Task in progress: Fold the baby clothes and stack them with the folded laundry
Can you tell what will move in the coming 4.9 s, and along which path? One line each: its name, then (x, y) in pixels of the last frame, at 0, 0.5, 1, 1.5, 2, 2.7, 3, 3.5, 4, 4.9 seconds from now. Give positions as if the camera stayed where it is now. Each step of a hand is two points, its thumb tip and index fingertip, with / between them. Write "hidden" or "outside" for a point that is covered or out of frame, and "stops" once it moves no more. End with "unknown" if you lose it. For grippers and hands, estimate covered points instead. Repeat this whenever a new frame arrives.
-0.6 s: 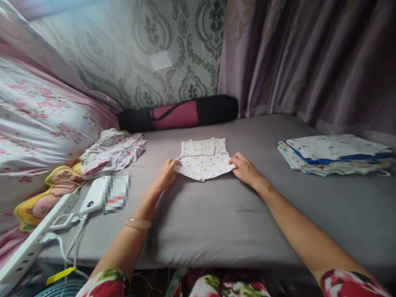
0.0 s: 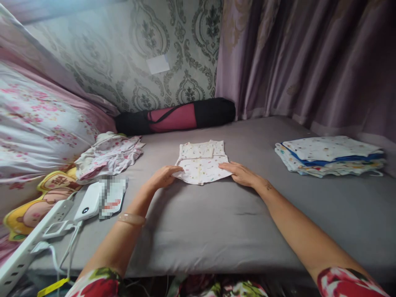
white patterned baby shirt: (202, 163) (203, 167) (205, 173) (204, 163) stops
left hand: (172, 178)/(185, 171) (170, 182)/(184, 176) (177, 185)/(183, 180) (180, 156)/(182, 157) (180, 157)/(179, 159) (178, 159)/(177, 161) (179, 159)/(176, 160) (196, 161)/(197, 159) (203, 162)/(201, 155) (200, 161)/(198, 155)
right hand: (235, 175)/(217, 168) (240, 177)/(220, 172) (233, 179)/(223, 179) (223, 151)/(221, 152) (226, 152)/(228, 152) (228, 151)/(230, 153) (228, 151)/(230, 152) (211, 158)/(210, 153) (205, 163)/(202, 155) (203, 161)/(200, 154)

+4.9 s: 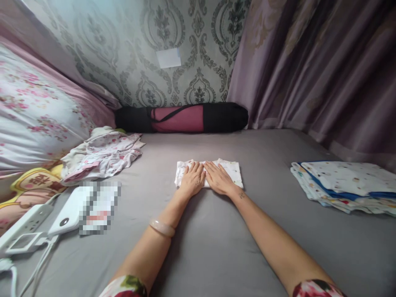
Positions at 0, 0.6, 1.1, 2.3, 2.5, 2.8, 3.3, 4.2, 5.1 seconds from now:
left hand: (204, 172)/(203, 165) (200, 172)/(194, 163) (195, 170)/(189, 163) (187, 167)/(185, 162) (185, 167)/(183, 162) (183, 168)/(182, 162) (178, 167)/(179, 160) (171, 165)/(172, 158) (171, 164)/(172, 158)
right hand: (208, 174)/(205, 164) (214, 174)/(213, 164) (219, 171)/(219, 161) (223, 169)/(225, 160) (216, 169)/(219, 160) (215, 169)/(218, 161) (200, 171)/(204, 162) (188, 172)/(191, 162) (174, 176)/(178, 165)

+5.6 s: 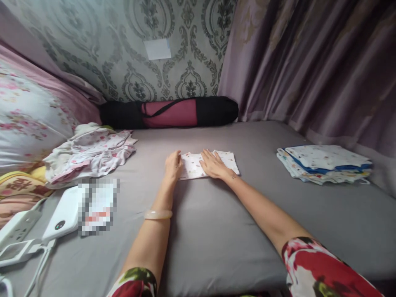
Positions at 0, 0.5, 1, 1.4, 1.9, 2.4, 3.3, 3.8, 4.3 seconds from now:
white patterned baby shirt: (205, 165) (205, 165) (205, 165) (205, 165) (205, 165) (210, 158) (206, 166) (207, 168) (203, 168)
left hand: (180, 157)/(182, 152) (200, 165)/(196, 158) (187, 161)/(186, 156) (182, 160)/(183, 155) (184, 160)/(184, 157) (186, 153)/(185, 153) (177, 176)/(186, 175) (188, 164)/(192, 160) (201, 170)/(199, 159)
right hand: (198, 162)/(199, 153) (206, 162)/(204, 155) (225, 155)/(221, 152) (225, 154)/(223, 152) (226, 154)/(224, 151) (233, 147)/(230, 146) (237, 167)/(229, 168) (217, 156)/(212, 152) (204, 169)/(200, 158)

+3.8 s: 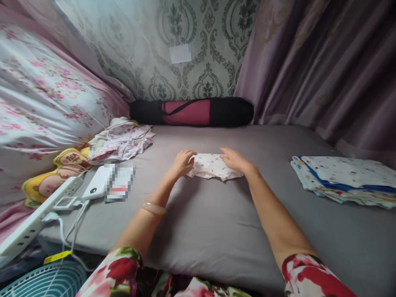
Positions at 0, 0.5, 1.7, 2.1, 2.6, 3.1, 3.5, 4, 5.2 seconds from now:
left hand: (193, 159)/(198, 156) (205, 166)/(206, 157) (206, 164)/(204, 157) (201, 161)/(198, 154) (201, 161)/(198, 155) (197, 160)/(192, 154) (193, 161)/(191, 155) (189, 162)/(188, 156) (184, 160)/(185, 154)
right hand: (222, 156)/(218, 151) (208, 166)/(207, 156) (208, 164)/(208, 155) (212, 163)/(213, 155) (212, 163)/(214, 155) (222, 163)/(225, 155) (221, 163)/(224, 155) (225, 162)/(228, 155) (200, 161)/(204, 154)

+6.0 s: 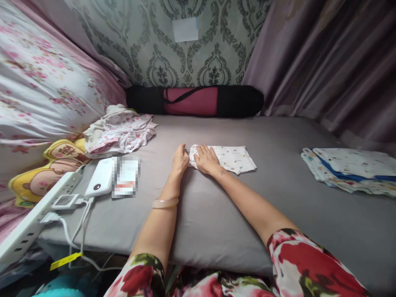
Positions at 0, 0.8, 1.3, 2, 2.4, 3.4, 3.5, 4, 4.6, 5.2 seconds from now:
white patterned baby shirt: (220, 158) (222, 157) (221, 158) (220, 158) (221, 159) (302, 158) (317, 156) (380, 155) (387, 159) (377, 162)
left hand: (184, 151)/(187, 145) (186, 149)/(185, 146) (192, 153)/(189, 154) (196, 156)/(193, 155) (199, 153)/(193, 147) (275, 139)/(270, 136) (286, 138)/(281, 135) (354, 137)/(347, 133) (346, 155)/(335, 148) (334, 162)/(324, 157)
right hand: (195, 155)/(198, 146) (191, 151)/(192, 146) (247, 148)/(241, 147) (244, 156)/(245, 156) (243, 158)/(244, 150) (329, 154)/(315, 148) (349, 154)/(334, 146) outside outside outside

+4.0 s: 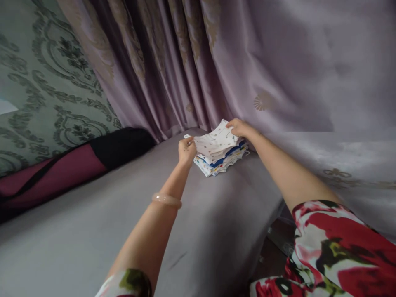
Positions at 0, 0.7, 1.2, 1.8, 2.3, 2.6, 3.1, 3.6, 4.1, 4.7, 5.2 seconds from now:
left hand: (195, 141)/(195, 138) (207, 149)/(203, 146) (204, 158)/(201, 156) (117, 225)/(118, 222) (114, 232)/(115, 225) (116, 234)/(117, 225) (115, 236)/(119, 226) (101, 238)/(111, 230) outside unknown
right hand: (233, 131)/(225, 127) (236, 129)/(230, 128) (236, 137)/(233, 134) (215, 138)/(216, 136) (207, 153)/(206, 148) (200, 154)/(199, 150) (118, 218)/(116, 208) (114, 222)/(115, 212) stops

